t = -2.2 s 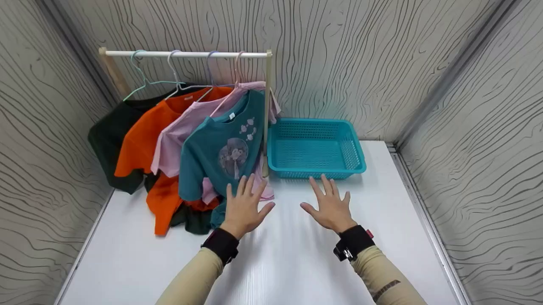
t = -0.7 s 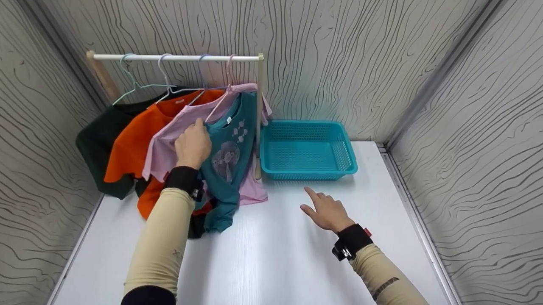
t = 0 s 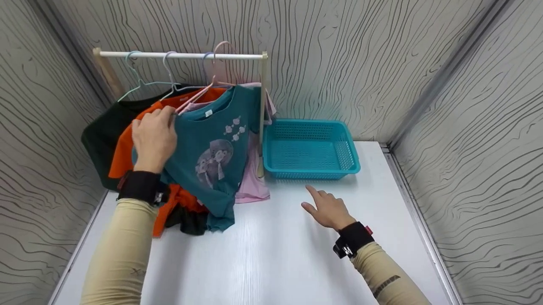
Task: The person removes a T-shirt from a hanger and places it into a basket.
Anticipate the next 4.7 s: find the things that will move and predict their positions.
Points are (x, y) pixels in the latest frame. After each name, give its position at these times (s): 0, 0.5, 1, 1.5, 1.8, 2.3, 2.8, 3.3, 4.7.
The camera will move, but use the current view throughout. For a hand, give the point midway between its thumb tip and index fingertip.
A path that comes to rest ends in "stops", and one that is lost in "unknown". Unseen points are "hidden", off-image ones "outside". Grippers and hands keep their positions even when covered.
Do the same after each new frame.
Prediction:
teal printed T-shirt: (209, 151) (201, 173) (238, 184) (286, 192) (295, 198) (290, 206) (285, 203) (281, 212) (275, 220)
pink hanger: (210, 87) (207, 125) (258, 146) (309, 144) (308, 152) (294, 167) (280, 166) (294, 167) (227, 168)
left hand: (183, 122) (169, 144) (220, 159) (269, 157) (295, 159) (296, 172) (271, 174) (289, 171) (237, 161)
right hand: (311, 202) (314, 201) (313, 182) (338, 166) (337, 169) (329, 178) (357, 185) (337, 197) (335, 218)

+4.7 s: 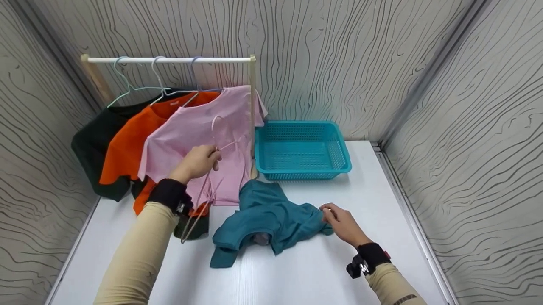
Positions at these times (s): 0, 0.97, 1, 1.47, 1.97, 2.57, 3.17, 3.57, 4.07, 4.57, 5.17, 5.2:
teal printed T-shirt: (267, 220) (265, 217) (265, 217) (265, 217) (265, 217) (261, 224) (269, 232) (293, 153) (292, 140) (291, 149) stops
pink hanger: (214, 169) (226, 99) (227, 99) stops
left hand: (228, 163) (238, 96) (238, 97) (232, 119) (198, 185) (227, 215) (231, 214) (232, 215) (231, 221) (221, 204) (178, 134) (179, 134)
right hand: (327, 217) (325, 219) (325, 220) (318, 221) (287, 209) (274, 235) (289, 221) (318, 149) (312, 134) (308, 165) (306, 208) (306, 210)

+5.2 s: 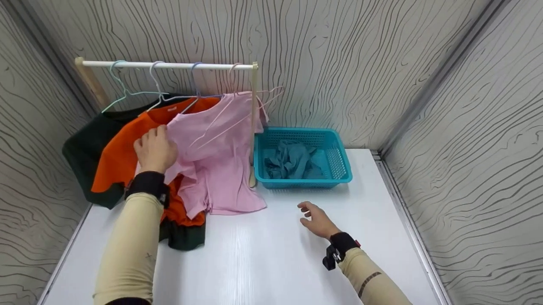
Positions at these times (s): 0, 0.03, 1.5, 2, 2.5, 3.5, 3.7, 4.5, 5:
pink T-shirt: (214, 151) (214, 151) (201, 158) (187, 184) (187, 192) (281, 197) (284, 202) (280, 205) (280, 206)
blue-purple hanger: (198, 97) (198, 97) (173, 109) (158, 160) (184, 176) (292, 157) (287, 165) (269, 179) (264, 181)
left hand: (175, 142) (177, 142) (162, 139) (145, 187) (165, 190) (270, 171) (279, 175) (266, 191) (260, 192)
right hand: (306, 219) (306, 221) (301, 246) (298, 247) (299, 236) (332, 180) (328, 185) (339, 189) (345, 188)

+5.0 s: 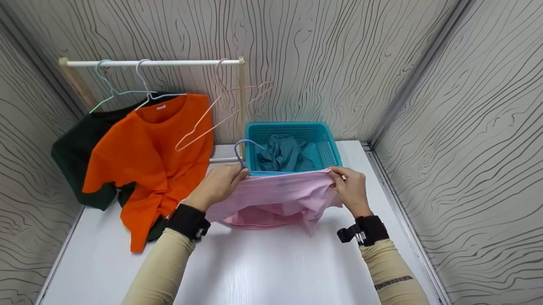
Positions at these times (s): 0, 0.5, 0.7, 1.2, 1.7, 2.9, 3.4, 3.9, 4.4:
pink T-shirt: (273, 197) (270, 200) (270, 203) (257, 221) (252, 221) stops
blue-purple hanger: (256, 174) (259, 167) (266, 166) (285, 162) (237, 166) (219, 113) (221, 114) (227, 108) (227, 108)
left hand: (253, 185) (255, 183) (262, 180) (283, 170) (240, 170) (232, 103) (235, 106) (224, 117) (225, 156)
right hand: (335, 177) (325, 183) (314, 188) (276, 218) (293, 218) (309, 226) (308, 230) (301, 230) (274, 215)

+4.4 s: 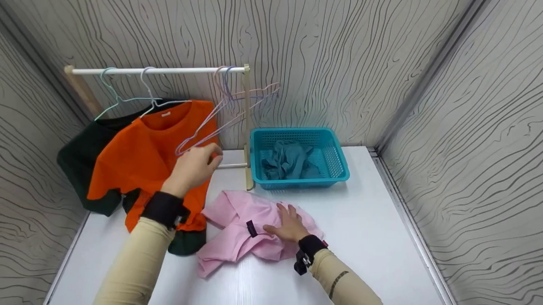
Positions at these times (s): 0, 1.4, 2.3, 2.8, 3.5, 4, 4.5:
pink T-shirt: (255, 227) (265, 251) (314, 147) (295, 153) (300, 162) stops
orange T-shirt: (151, 161) (151, 161) (151, 161) (151, 161) (151, 161) (151, 161) (170, 168)
left hand: (229, 165) (235, 213) (231, 218) (226, 223) (191, 189) (141, 148) (151, 145)
right hand: (279, 223) (287, 245) (338, 141) (319, 150) (308, 198) (302, 228) (300, 235)

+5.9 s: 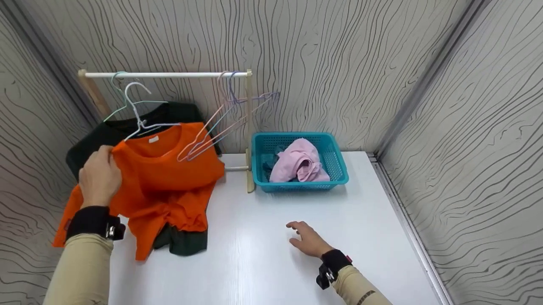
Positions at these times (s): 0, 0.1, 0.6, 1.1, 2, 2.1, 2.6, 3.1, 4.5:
orange T-shirt: (157, 176) (154, 184) (155, 205) (186, 195) (267, 193) (268, 193) (269, 205) (267, 208) (257, 235)
white hanger: (142, 129) (141, 141) (158, 180) (208, 171) (278, 148) (277, 148) (270, 168) (259, 173) (284, 167)
left hand: (121, 159) (119, 169) (131, 199) (183, 183) (254, 161) (261, 162) (273, 173) (258, 183) (280, 173)
right hand: (295, 240) (296, 240) (298, 238) (306, 212) (327, 170) (328, 170) (315, 178) (330, 180) (282, 219)

